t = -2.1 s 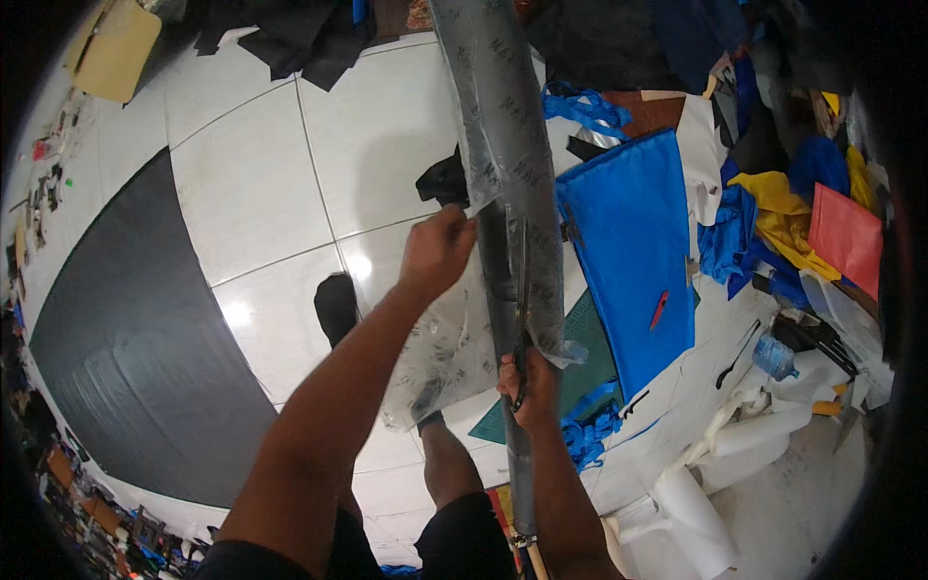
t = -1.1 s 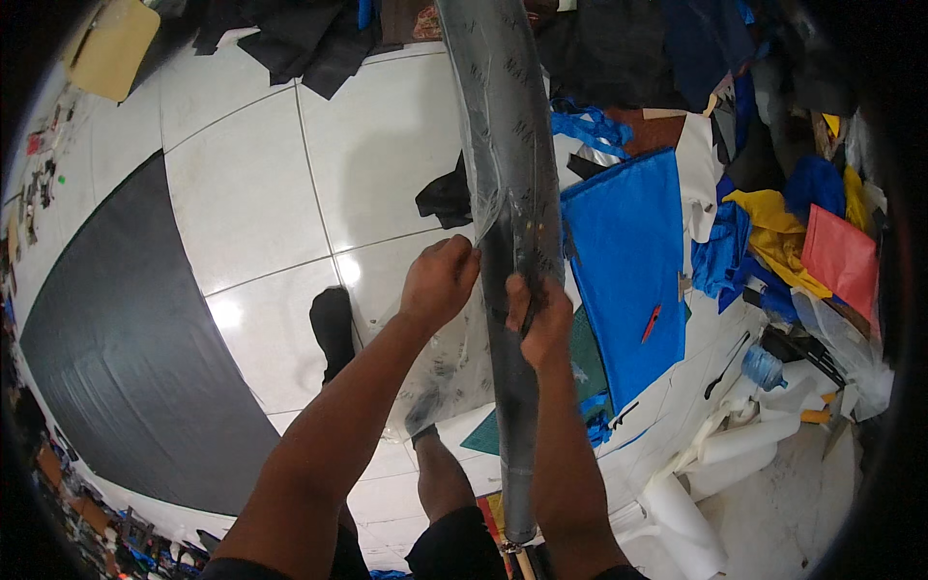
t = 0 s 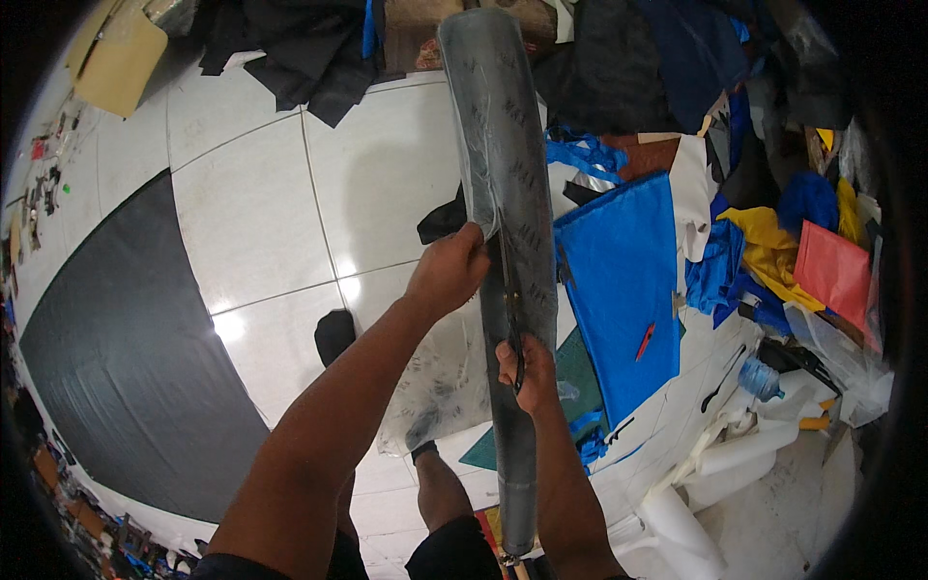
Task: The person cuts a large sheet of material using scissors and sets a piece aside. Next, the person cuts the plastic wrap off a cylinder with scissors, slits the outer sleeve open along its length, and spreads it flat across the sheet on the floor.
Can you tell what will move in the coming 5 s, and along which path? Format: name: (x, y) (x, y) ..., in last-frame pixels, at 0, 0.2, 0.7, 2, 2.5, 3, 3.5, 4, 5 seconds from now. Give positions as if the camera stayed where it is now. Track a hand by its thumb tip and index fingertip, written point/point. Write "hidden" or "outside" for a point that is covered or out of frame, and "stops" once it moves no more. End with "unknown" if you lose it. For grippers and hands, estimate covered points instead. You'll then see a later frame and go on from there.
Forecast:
large black scissors: (510, 302) (508, 288) (499, 206) (485, 117) (504, 112) (525, 43) (594, 54) (627, 176) (610, 341)
clear printed plastic wrap: (500, 246) (496, 246) (470, 265) (452, 191) (439, 159) (429, 166) (424, 170) (444, 177) (425, 153)
left hand: (482, 254)/(473, 248) (477, 252)/(467, 246) (449, 250)/(440, 248) (445, 123)/(437, 121) (461, 58)/(455, 46) (450, 46)/(446, 39) (400, 82)/(396, 72) (412, 104)/(413, 104) (441, 43)/(465, 72)
right hand: (498, 347)/(502, 352) (501, 330)/(501, 335) (479, 244)/(489, 263) (468, 153)/(477, 171) (490, 140)/(506, 160) (512, 71)/(537, 67) (594, 84)/(601, 69) (602, 198)/(619, 197) (587, 380)/(594, 388)

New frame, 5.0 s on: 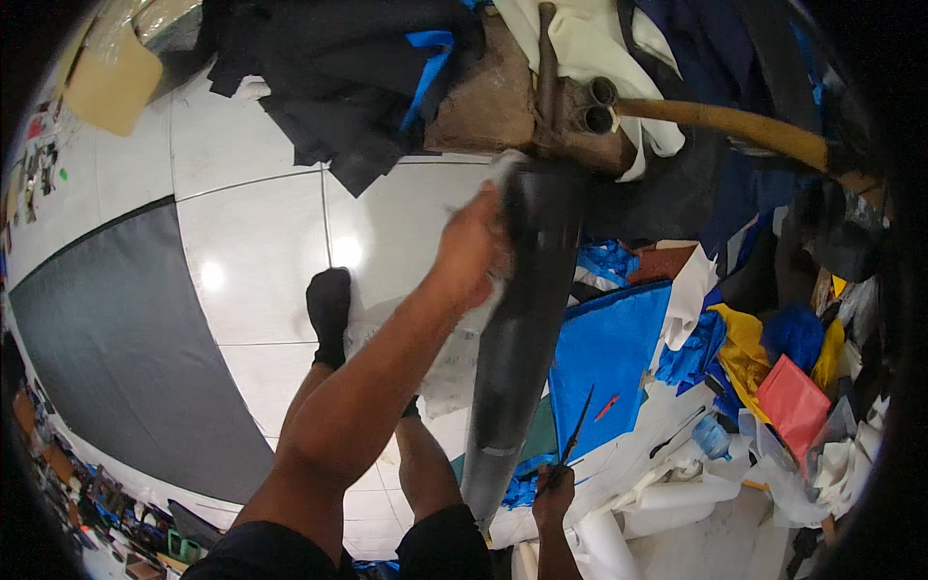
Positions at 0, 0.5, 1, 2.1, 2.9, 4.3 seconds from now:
large black scissors: (570, 442) (560, 439) (500, 498) (485, 578) (609, 571) (445, 571)
clear printed plastic wrap: (457, 333) (415, 305) (376, 354) (318, 447) (618, 489) (568, 453)
roll of black sheet material: (512, 362) (512, 362) (512, 362) (512, 362) (512, 362) (441, 444)
left hand: (500, 194)/(516, 227) (415, 379)/(371, 313) (373, 481)/(372, 457) outside (433, 554)/(428, 542) (463, 499)/(491, 491)
right hand: (543, 468)/(547, 475) (522, 469)/(529, 471) (459, 509)/(482, 491) outside/(473, 578) (598, 569)/(603, 578) outside

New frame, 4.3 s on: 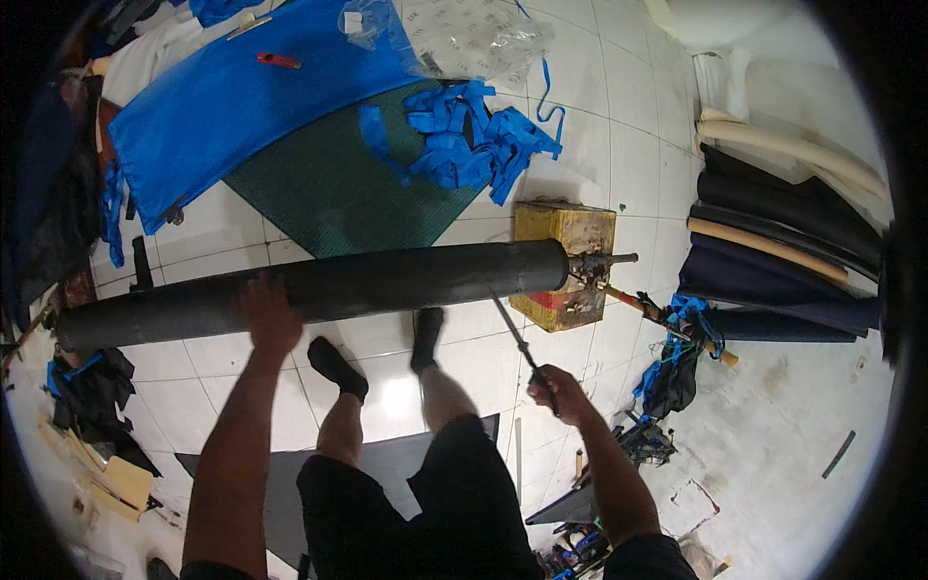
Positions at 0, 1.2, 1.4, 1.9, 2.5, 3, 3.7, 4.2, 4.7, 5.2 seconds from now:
large black scissors: (525, 351) (558, 257) (553, 263) (558, 270) (555, 265) (545, 272) (410, 300) (355, 287) (348, 284) (342, 278)
roll of black sheet material: (312, 291) (373, 291) (362, 296) (357, 297) (356, 299) (346, 302) (322, 307) (299, 305) (308, 304) (310, 302)
left hand: (300, 313)/(282, 275) (538, 293)/(536, 270) (499, 269)/(487, 249) (495, 261)/(489, 255) (487, 259)/(485, 253) (479, 251)/(475, 247) (331, 265)/(322, 262) (337, 264)/(335, 262) (339, 261)/(337, 260) (334, 245)/(332, 243)
right hand: (527, 386)/(531, 385) (590, 265)/(597, 265) (594, 275)/(594, 269) (594, 292)/(597, 275) (584, 287)/(584, 267) (573, 288)/(572, 270) (434, 334)/(439, 301) (377, 318)/(398, 294) (376, 310)/(394, 288) (374, 301)/(385, 274)

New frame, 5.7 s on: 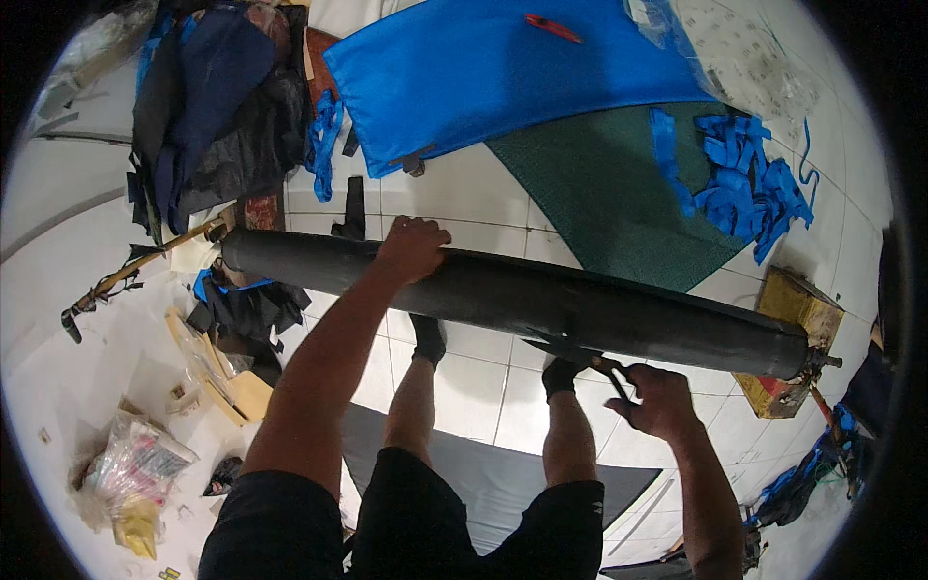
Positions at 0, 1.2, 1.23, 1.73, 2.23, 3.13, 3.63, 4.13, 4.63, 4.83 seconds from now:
large black scissors: (594, 361) (422, 320) (425, 323) (270, 262) (250, 240) (273, 294) (624, 483) (759, 438) (795, 404) (785, 397)
roll of black sheet material: (515, 297) (473, 287) (473, 287) (422, 280) (403, 276) (454, 279) (569, 288) (606, 272) (609, 281) (588, 305)
left hand: (444, 256)/(445, 241) (391, 246)/(393, 233) (380, 245)/(383, 232) (294, 235)/(292, 230) (295, 232)/(296, 225) (302, 228)/(305, 219) (344, 233)/(347, 227) (461, 307)/(485, 308) (494, 276)/(505, 260) (480, 323)/(495, 300)
right hand: (609, 408)/(629, 379) (464, 371)/(489, 353) (471, 384)/(500, 368) (306, 307)/(327, 282) (278, 275)/(301, 258) (306, 329)/(315, 317) (584, 486)/(588, 489) (730, 443)/(734, 446) (785, 422)/(790, 418) (692, 381)/(672, 376)

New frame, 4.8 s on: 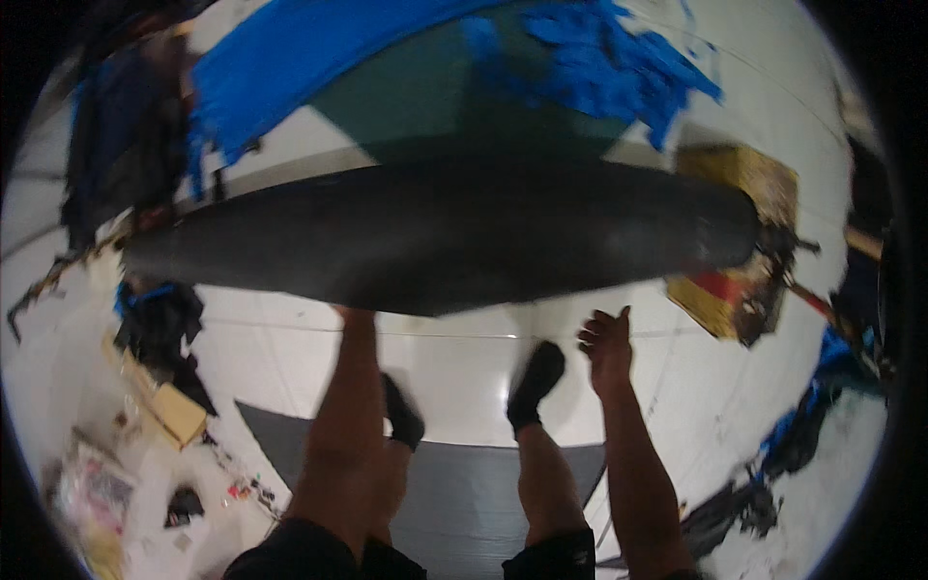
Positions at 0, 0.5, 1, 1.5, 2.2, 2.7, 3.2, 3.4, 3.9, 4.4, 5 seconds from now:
roll of black sheet material: (450, 235) (384, 255) (381, 250) (354, 371) (384, 523) outside outside outside outside (460, 567) (468, 534)
left hand: (323, 269)/(338, 244) (274, 356)/(328, 335) (245, 369)/(278, 351) (273, 516)/(292, 505) outside outside outside outside outside outside/(388, 572) (396, 537)/(393, 525)
right hand: (619, 311)/(592, 311) (591, 393)/(576, 370) (692, 442)/(690, 414) (600, 579)/(598, 568) outside outside outside outside outside outside (514, 558)/(520, 552)

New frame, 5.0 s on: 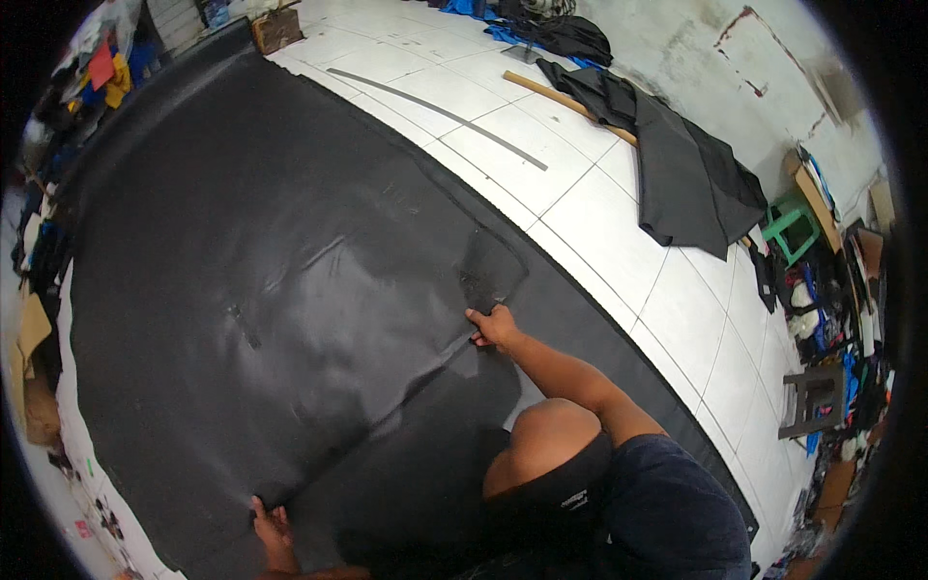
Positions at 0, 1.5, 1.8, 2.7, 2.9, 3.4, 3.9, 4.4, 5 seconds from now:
roll of black sheet material: (268, 254) (295, 256) (294, 282) (230, 360) (211, 379) (197, 397) (194, 381) (188, 339) (290, 250)
left hand: (251, 499)/(260, 503) (279, 519)/(289, 528) (293, 513)/(301, 519) (296, 500)/(306, 510) (250, 534)/(258, 544) (248, 542)/(250, 553) (258, 536)/(258, 552) (253, 566)/outside (290, 515)/(258, 515)
right hand: (466, 309)/(481, 316) (532, 291)/(541, 296) (551, 286)/(557, 292) (494, 343)/(491, 322) (489, 349)/(480, 327) (484, 362)/(471, 341) (482, 358)/(470, 336) (454, 365)/(450, 340) (523, 303)/(537, 284)

